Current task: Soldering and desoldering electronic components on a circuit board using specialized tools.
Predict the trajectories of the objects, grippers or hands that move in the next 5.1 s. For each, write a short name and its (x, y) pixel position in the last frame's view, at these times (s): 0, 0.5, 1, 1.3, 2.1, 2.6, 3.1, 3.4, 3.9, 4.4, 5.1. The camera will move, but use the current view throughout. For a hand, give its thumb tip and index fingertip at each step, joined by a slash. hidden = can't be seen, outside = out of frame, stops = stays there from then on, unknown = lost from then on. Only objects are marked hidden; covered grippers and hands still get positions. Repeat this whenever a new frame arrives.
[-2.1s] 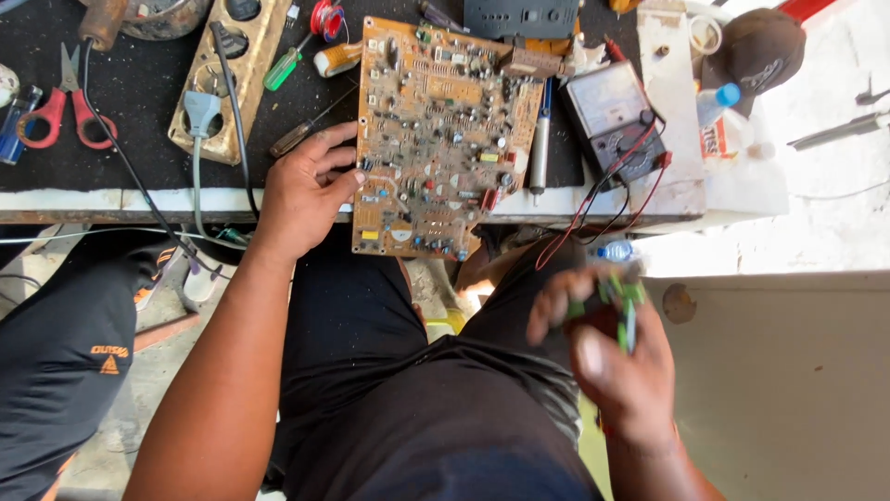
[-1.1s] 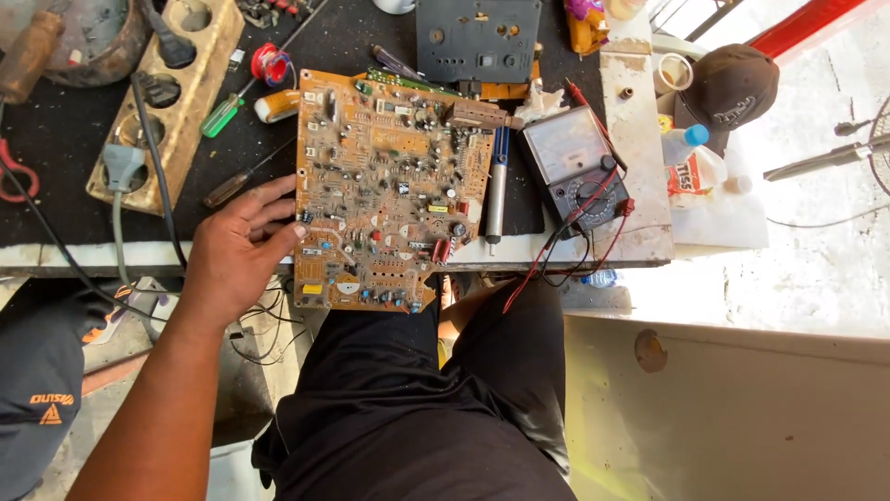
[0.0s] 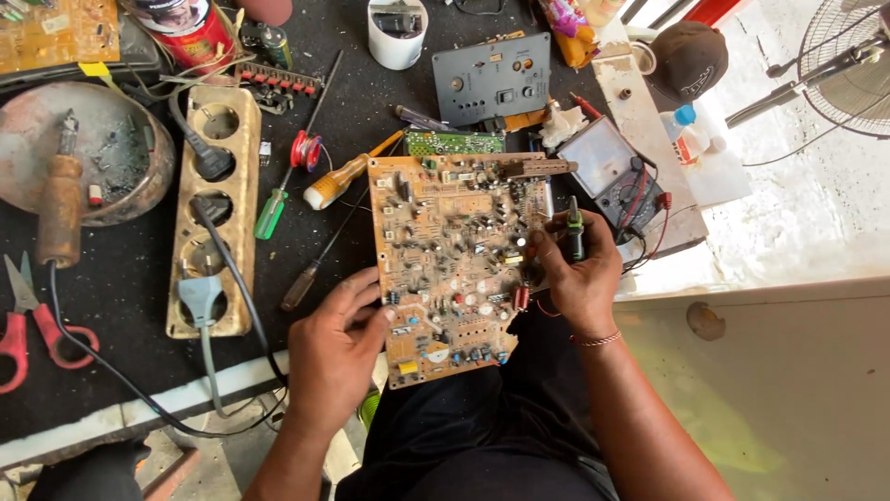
large green and brown circuit board: (456, 262) (450, 259) (456, 257) (459, 255) (462, 252) (461, 255) (462, 256) (463, 256) (462, 256) (461, 257) (478, 267)
green and black cutting pliers: (574, 230) (576, 230) (585, 227) (582, 232) (578, 238) (578, 238) (577, 240) (577, 241) (575, 240) (585, 239) (640, 246)
right hand: (538, 232)/(556, 223) (537, 229)/(554, 221) (540, 232)/(555, 224) (543, 235)/(558, 225) (542, 236)/(557, 227) (542, 237)/(556, 228) (542, 238)/(557, 228) (542, 239)/(556, 227) (543, 239)/(557, 228) (550, 239)/(560, 233) (581, 271)/(601, 246)

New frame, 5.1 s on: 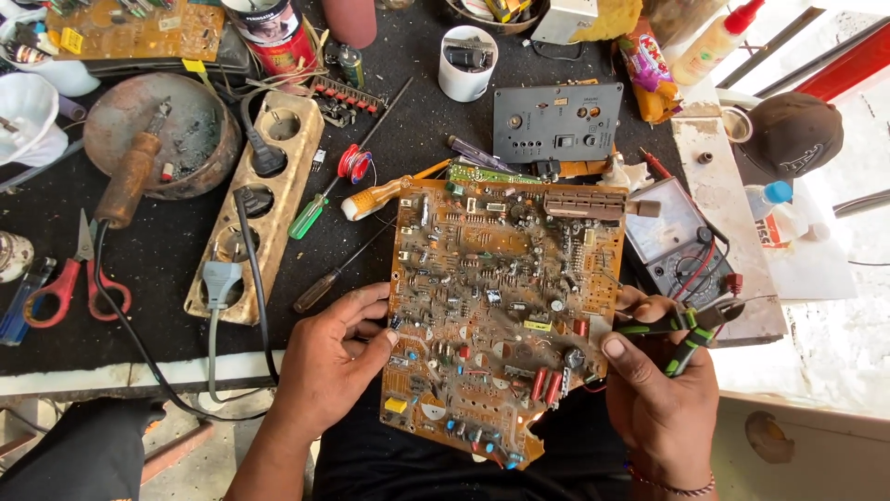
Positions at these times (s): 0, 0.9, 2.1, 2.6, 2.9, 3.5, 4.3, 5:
large green and brown circuit board: (495, 312) (625, 180) (496, 241) (528, 235) (590, 210) (531, 276) (533, 285) (509, 282)
green and black cutting pliers: (687, 328) (848, 322) (654, 306) (695, 304) (720, 321) (632, 390) (620, 389) (599, 401)
left hand: (394, 337)/(390, 286) (401, 258)/(396, 227) (411, 303)/(395, 213) (416, 263)/(428, 179) (382, 216)/(455, 207) (446, 300)/(446, 246) (449, 326)/(421, 243) (417, 299)/(401, 235)
right hand: (611, 342)/(639, 319) (740, 285)/(840, 233) (623, 278)/(622, 292) (649, 319)/(656, 301) (651, 322)/(686, 310) (573, 387)/(593, 384) (572, 398)/(577, 376) (557, 423)/(550, 395)

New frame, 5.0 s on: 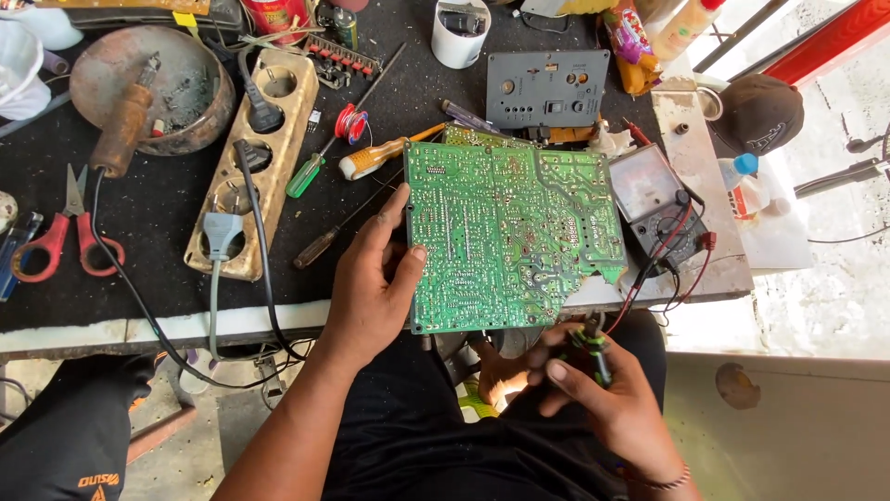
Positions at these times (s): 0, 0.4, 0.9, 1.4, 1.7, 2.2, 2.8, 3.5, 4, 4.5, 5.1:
green and black cutting pliers: (591, 345) (685, 309) (608, 324) (605, 322) (632, 313) (590, 203) (571, 195) stops
wooden-handled soldering iron: (127, 118) (127, 118) (127, 118) (127, 118) (127, 118) (127, 118) (127, 118) (116, 117) (70, 203) (595, 309) (680, 249)
left hand: (421, 250)/(404, 188) (410, 245)/(404, 196) (413, 252)/(401, 194) (420, 267)/(408, 190) (424, 261)/(413, 193) (422, 254)/(408, 190) (412, 242)/(389, 201) (134, 146)/(82, 125) (143, 256)/(113, 264) (560, 452)/(553, 429) (436, 250)/(391, 196)
right hand: (553, 366)/(545, 343) (669, 329)/(649, 293) (563, 327)/(570, 326) (558, 327)/(570, 319) (599, 324)/(607, 314) (571, 221)/(595, 181) (614, 263)/(641, 221) (672, 345)/(688, 321) (547, 354)/(548, 322) (580, 398)/(570, 360) (593, 298)/(643, 268)

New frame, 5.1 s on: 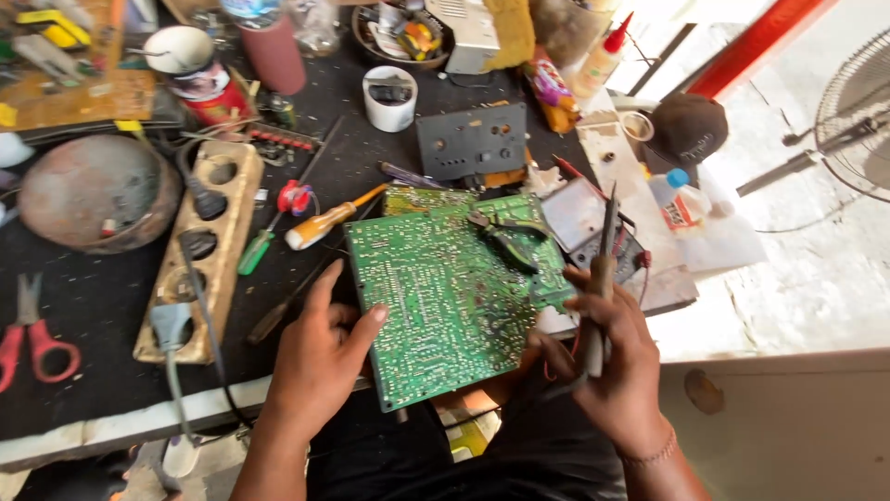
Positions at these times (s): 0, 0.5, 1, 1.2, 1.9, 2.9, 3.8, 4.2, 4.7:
large green and brown circuit board: (456, 296) (455, 299) (457, 294) (457, 293) (441, 246) (445, 275) stops
green and black cutting pliers: (508, 239) (501, 238) (499, 235) (499, 235) (577, 211) (458, 253) stops
wooden-handled soldering iron: (601, 283) (534, 212) (530, 212) (538, 213) (629, 201) (689, 310) (704, 371) (717, 376) (647, 345)
blue and silver desoldering pump: hidden hidden hidden hidden (508, 312) hidden hidden (576, 329) (526, 369)
left hand: (382, 312)/(339, 264) (379, 326)/(355, 294) (420, 417)/(377, 333) (413, 380)/(384, 334) (349, 276)/(362, 285) (497, 332)/(513, 323) (558, 312)/(554, 280) (590, 368)/(600, 350) (477, 351)/(480, 322)
right hand: (533, 338)/(568, 306) (500, 265)/(513, 234) (503, 263)/(509, 232) (513, 263)/(517, 233) (565, 244)/(610, 223) (595, 336)/(647, 341) (621, 395)/(671, 403) (630, 397)/(678, 402) (577, 390)/(624, 383)

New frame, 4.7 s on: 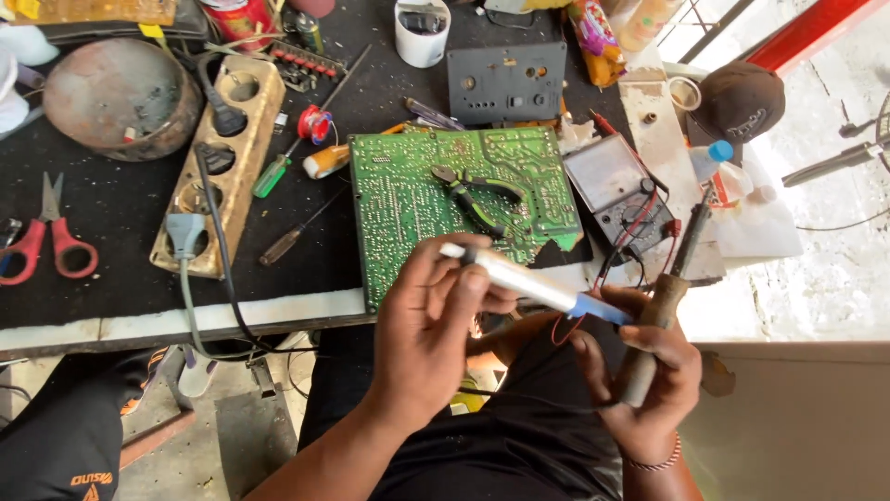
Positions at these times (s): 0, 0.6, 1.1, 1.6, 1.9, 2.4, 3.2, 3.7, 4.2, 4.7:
large green and brown circuit board: (462, 214) (462, 214) (462, 214) (462, 214) (462, 214) (459, 217) (452, 231) (454, 238) (470, 266) (471, 276)
green and black cutting pliers: (476, 196) (476, 196) (476, 196) (476, 196) (476, 196) (476, 196) (514, 145) (477, 126) stops
wooden-handled soldering iron: (663, 302) (566, 232) (523, 223) (507, 211) (494, 225) (485, 247) (561, 120) (544, 110) (561, 215) (542, 241)
blue and silver desoldering pump: (535, 285) (377, 303) (198, 261) (183, 180) (256, 195) (317, 227) (314, 244) (314, 259) (332, 285) (343, 303)
left hand: (484, 283)/(491, 255) (389, 356)/(400, 317) (235, 271)/(297, 279) (204, 177)/(243, 184) (279, 172)/(298, 171) (372, 232)/(367, 228) (372, 253)/(365, 223) (369, 269)/(368, 228) (383, 294)/(372, 238) (396, 317)/(353, 250)
right hand: (582, 342)/(634, 337) (498, 321)/(543, 288) (467, 281)/(491, 259) (460, 268)/(480, 240) (444, 296)/(470, 261) (444, 314)/(465, 279) (501, 169)/(537, 139) (490, 162)/(520, 136) (505, 254)/(538, 236) (487, 276)/(515, 268)

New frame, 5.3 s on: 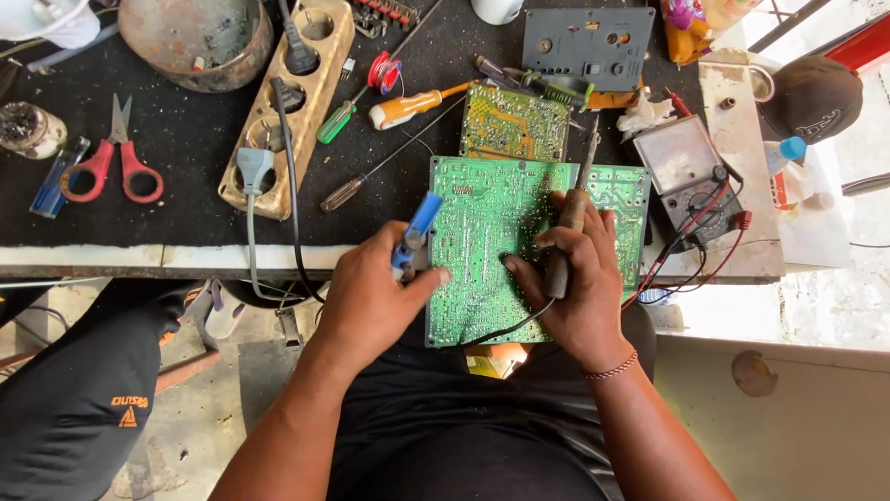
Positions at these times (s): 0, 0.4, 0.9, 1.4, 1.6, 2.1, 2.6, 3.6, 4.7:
wooden-handled soldering iron: (572, 216) (572, 212) (600, 239) (551, 287) (544, 294) (535, 299) (524, 306) stops
blue and silver desoldering pump: (410, 244) (331, 159) (360, 160) stops
left hand: (443, 267)/(420, 240) (363, 153)/(363, 134) (364, 148)/(391, 137) stops
right hand: (505, 258)/(540, 240) (506, 262)/(542, 241) (571, 293)/(604, 224) (563, 307)/(558, 274) (557, 314)/(550, 282) (544, 323)/(542, 286) (527, 332)/(528, 298) stops

